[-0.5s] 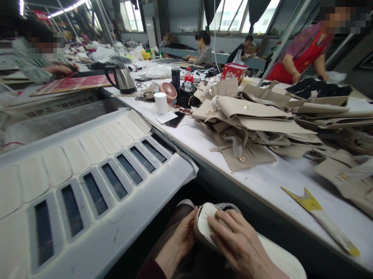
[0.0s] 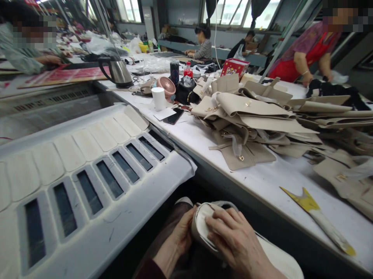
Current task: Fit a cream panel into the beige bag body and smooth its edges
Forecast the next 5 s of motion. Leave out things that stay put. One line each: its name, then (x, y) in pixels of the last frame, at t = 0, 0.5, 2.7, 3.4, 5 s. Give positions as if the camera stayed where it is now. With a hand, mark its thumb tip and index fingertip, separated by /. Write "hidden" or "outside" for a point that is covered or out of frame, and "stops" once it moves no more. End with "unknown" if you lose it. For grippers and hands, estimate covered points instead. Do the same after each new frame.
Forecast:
cream rounded panel: (248, 245) (249, 250) (261, 259) stops
beige bag body: (223, 208) (223, 210) (241, 219) (244, 224) (276, 241)

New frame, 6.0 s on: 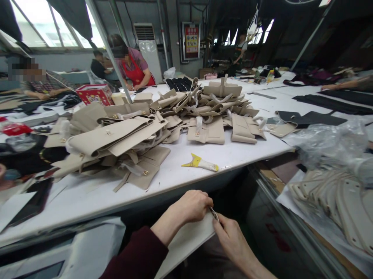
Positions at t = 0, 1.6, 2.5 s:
cream rounded panel: (185, 239) (182, 240) (174, 244)
beige bag body: (189, 221) (181, 218) (165, 226)
left hand: (206, 207)/(212, 210) (201, 208)/(209, 209) (139, 255)/(144, 227)
right hand: (213, 217)/(210, 226) (201, 209)/(209, 224) (201, 210)/(201, 203)

